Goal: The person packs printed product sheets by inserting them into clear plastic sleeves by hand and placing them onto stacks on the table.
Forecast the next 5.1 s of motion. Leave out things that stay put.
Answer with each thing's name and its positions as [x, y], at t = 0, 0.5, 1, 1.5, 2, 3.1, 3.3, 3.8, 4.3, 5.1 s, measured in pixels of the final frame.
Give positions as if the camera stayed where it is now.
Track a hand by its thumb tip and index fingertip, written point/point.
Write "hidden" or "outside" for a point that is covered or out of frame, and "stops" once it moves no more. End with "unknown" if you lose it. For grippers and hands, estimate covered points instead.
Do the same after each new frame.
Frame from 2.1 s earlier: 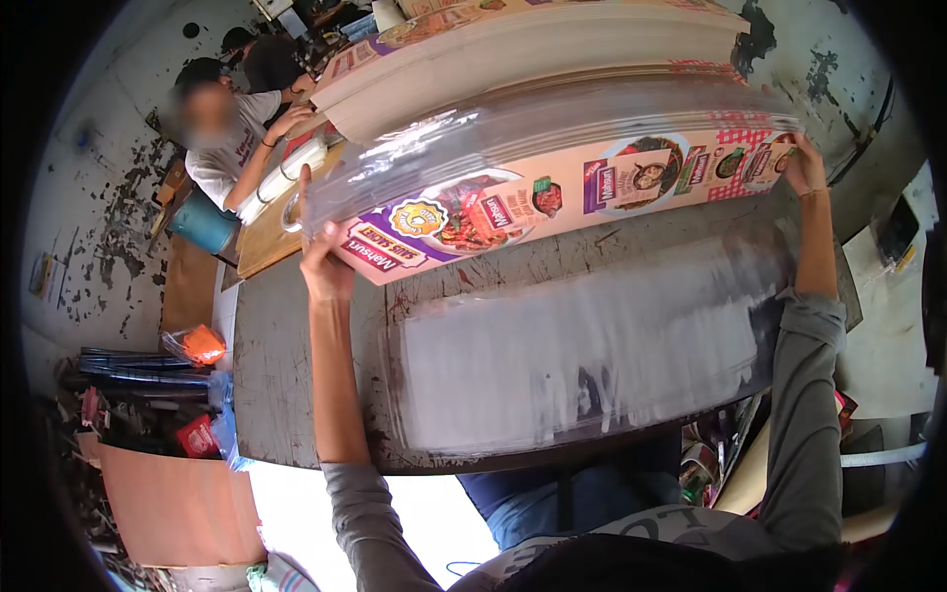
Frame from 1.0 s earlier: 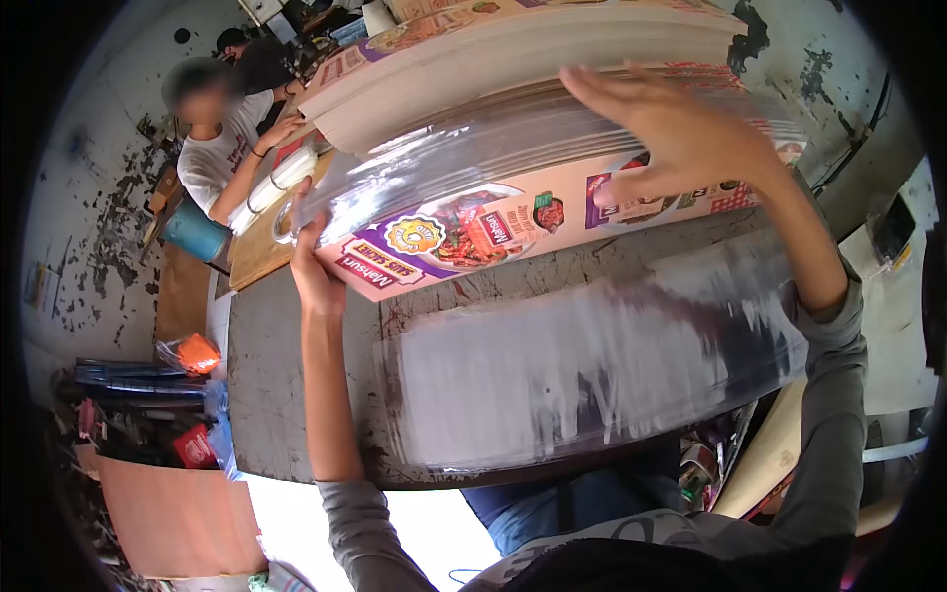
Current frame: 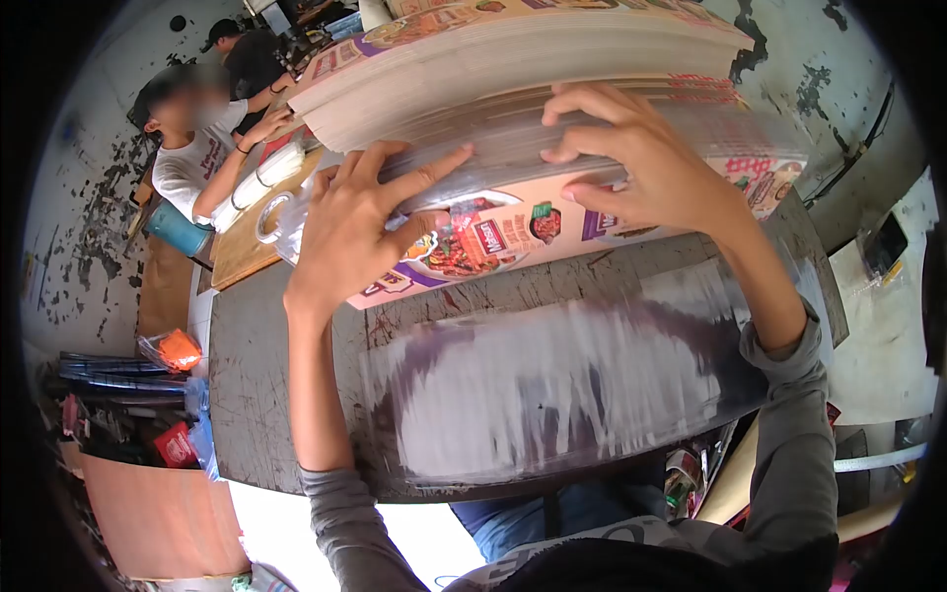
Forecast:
stack of printed sheets in clear sleeves: [555, 204] [552, 213] [545, 203] [544, 203] [563, 203] [550, 196] [557, 199] [541, 207] [536, 203] [535, 213]
left hand: [436, 220]/[457, 156] [444, 242]/[451, 181] [444, 215]/[422, 154] [445, 214]/[426, 157] [410, 242]/[361, 147] [340, 252]/[334, 234] [320, 259]/[317, 239] [324, 275]/[312, 246] [350, 281]/[328, 257] [333, 289]/[320, 261]
right hand: [580, 183]/[567, 158] [583, 207]/[556, 144] [571, 191]/[527, 130] [563, 200]/[528, 113] [562, 204]/[539, 131] [769, 163]/[762, 155] [780, 165]/[772, 155] [759, 180]/[753, 157] [745, 198]/[735, 165] [756, 174]/[749, 152]

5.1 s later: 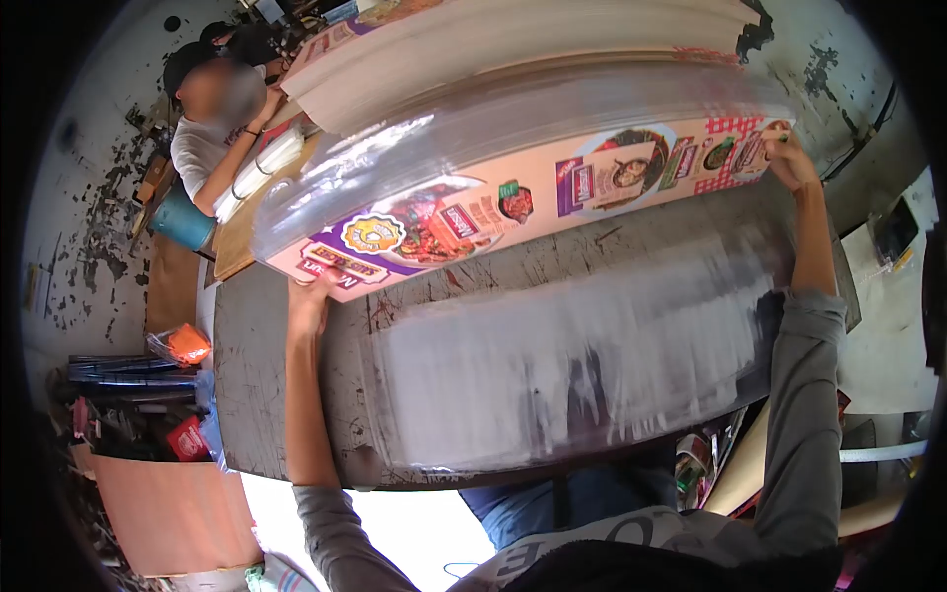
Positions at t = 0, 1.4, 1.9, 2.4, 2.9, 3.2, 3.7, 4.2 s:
stack of printed sheets in clear sleeves: [536, 184] [437, 212] [384, 217] [343, 220] [328, 225] [327, 226] [338, 217] [338, 217]
left hand: [330, 268]/[318, 242] [267, 271]/[283, 266] [242, 302]/[250, 297] [212, 300]/[211, 291] [216, 292]/[219, 282] [226, 289]/[229, 281] [213, 329]/[213, 327] [454, 301]/[427, 278]
right hand: [765, 145]/[757, 123] [656, 155]/[655, 165] [547, 162]/[548, 167] [469, 177]/[468, 182] [432, 185]/[433, 195] [427, 192]/[429, 199] [548, 189]/[538, 164] [757, 208]/[754, 206]

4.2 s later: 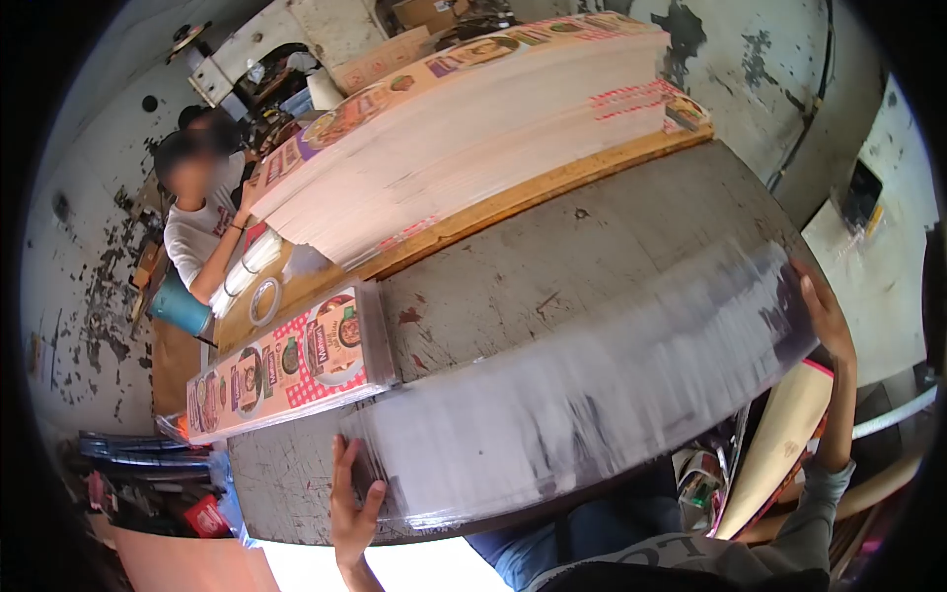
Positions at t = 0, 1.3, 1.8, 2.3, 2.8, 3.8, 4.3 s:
printed Mahsuri product sheet: [451, 56] [418, 84] [457, 91] [570, 377] [569, 346] [406, 320] [599, 309]
clear plastic sleeve: hidden [565, 420] [577, 424] [593, 466] [593, 449] [581, 444] [578, 446]
left hand: [385, 483]/[359, 448] [511, 429]/[508, 390] [508, 429]/[486, 410] [504, 433]/[526, 406] [513, 433]/[521, 404] [500, 423]/[474, 432] [434, 422]/[398, 412]
right hand: [805, 278]/[796, 265] [508, 71]/[515, 47] [540, 102]/[537, 72] [675, 437]/[655, 390] [641, 318]/[630, 253] [460, 319]/[475, 257] [660, 300]/[663, 247]

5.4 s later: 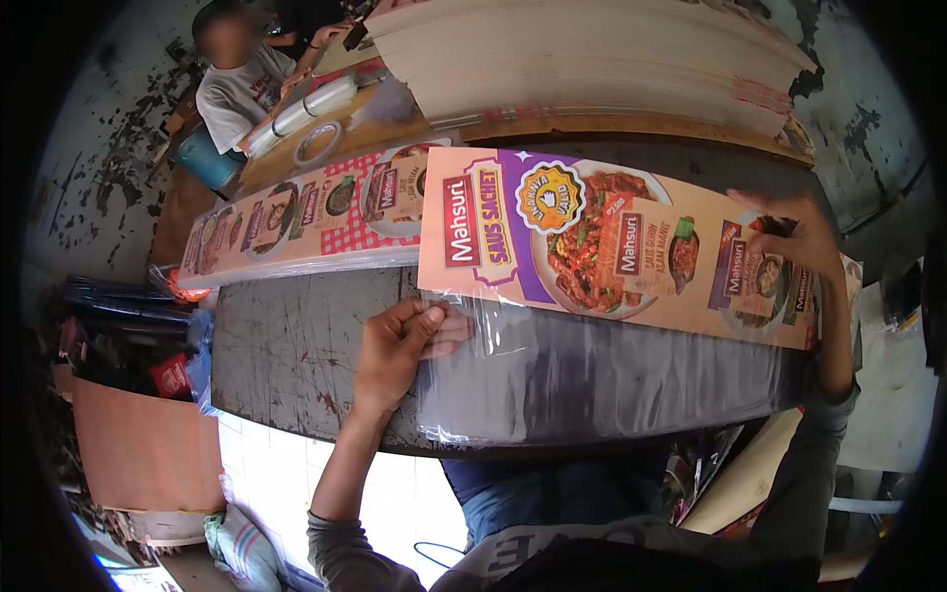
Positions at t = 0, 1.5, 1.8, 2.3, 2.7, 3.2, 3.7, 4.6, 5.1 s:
printed Mahsuri product sheet: [700, 259] [687, 232] [703, 224] [704, 238] [708, 238] [710, 236] [709, 236] [713, 235] [703, 259]
clear plastic sleeve: [636, 377] [643, 370] [643, 366] [641, 366] [645, 367] [646, 367] stops
left hand: [437, 308]/[448, 311] [421, 294]/[429, 311] [416, 292]/[430, 311] [409, 284]/[431, 303] [410, 282]/[431, 303] [407, 283]/[428, 301] [409, 282]/[428, 296] [411, 278]/[428, 294] [412, 276]/[433, 290]
right hand: [751, 259]/[738, 202] [740, 213]/[730, 174] [751, 206]/[741, 163] [750, 220]/[743, 178] [755, 217]/[747, 174] [759, 218]/[747, 177] [756, 220]/[751, 175] [762, 217]/[753, 173] [745, 239]/[736, 195]

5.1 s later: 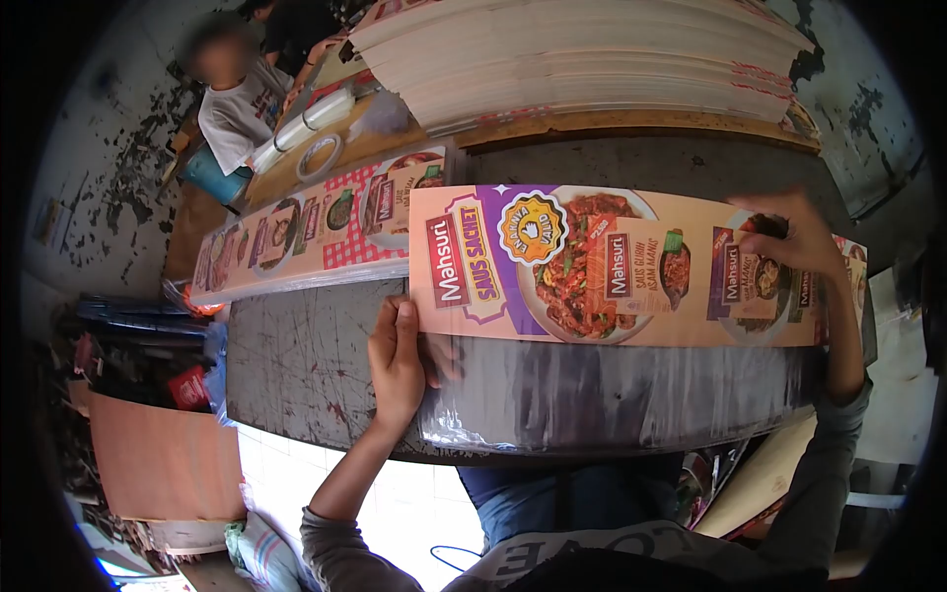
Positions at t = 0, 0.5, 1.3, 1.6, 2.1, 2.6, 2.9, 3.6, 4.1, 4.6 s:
printed Mahsuri product sheet: [698, 272] [696, 310] [686, 353] [678, 353] [674, 348] [677, 359] [679, 365] [680, 380] [683, 383] [687, 352]
clear plastic sleeve: [645, 385] [654, 394] [671, 382] [669, 377] [669, 370] [675, 373] [678, 375] [680, 380] [683, 383] [687, 352]
left hand: [404, 302]/[426, 313] [402, 303]/[422, 316] [441, 323]/[416, 290] [430, 330]/[396, 292] [485, 363]/[451, 298] [478, 344]/[445, 310] [462, 335]/[437, 315] [460, 334]/[440, 330] [451, 335]/[431, 331] [452, 313]/[427, 311]
right hand: [741, 250]/[731, 204] [741, 288]/[726, 244] [750, 353]/[730, 280] [797, 362]/[817, 282] [799, 340]/[818, 272] [798, 337]/[821, 276] [798, 334]/[825, 286] [813, 300]/[830, 289] [817, 291]/[836, 286] [815, 273]/[832, 261]

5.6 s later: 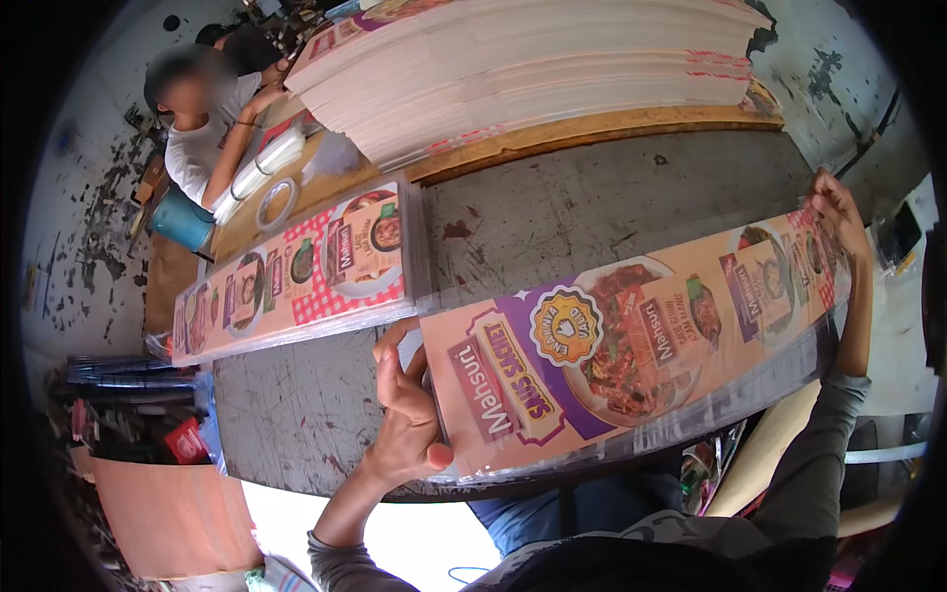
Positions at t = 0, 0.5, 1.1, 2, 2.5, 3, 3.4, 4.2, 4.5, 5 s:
printed Mahsuri product sheet: [715, 308] [731, 270] [755, 119] [641, 181] [650, 187] stops
clear plastic sleeve: [715, 311] [731, 273] [754, 122] [641, 181] [650, 187] stops
left hand: [459, 470]/[375, 344] [447, 488]/[401, 341] [528, 472]/[544, 417] [505, 485]/[486, 430] [500, 482]/[488, 424] [491, 468]/[481, 430] [597, 469]/[589, 396] [561, 428]/[542, 354] [548, 441]/[533, 367] [494, 405]/[474, 345]
right hand: [810, 196]/[821, 198] [824, 186]/[830, 191] [873, 170]/[872, 179] [736, 136]/[740, 124] [680, 237]/[659, 174] [674, 239]/[658, 179] [664, 241]/[642, 184] [605, 0]/outside [604, 3]/outside [620, 0]/outside

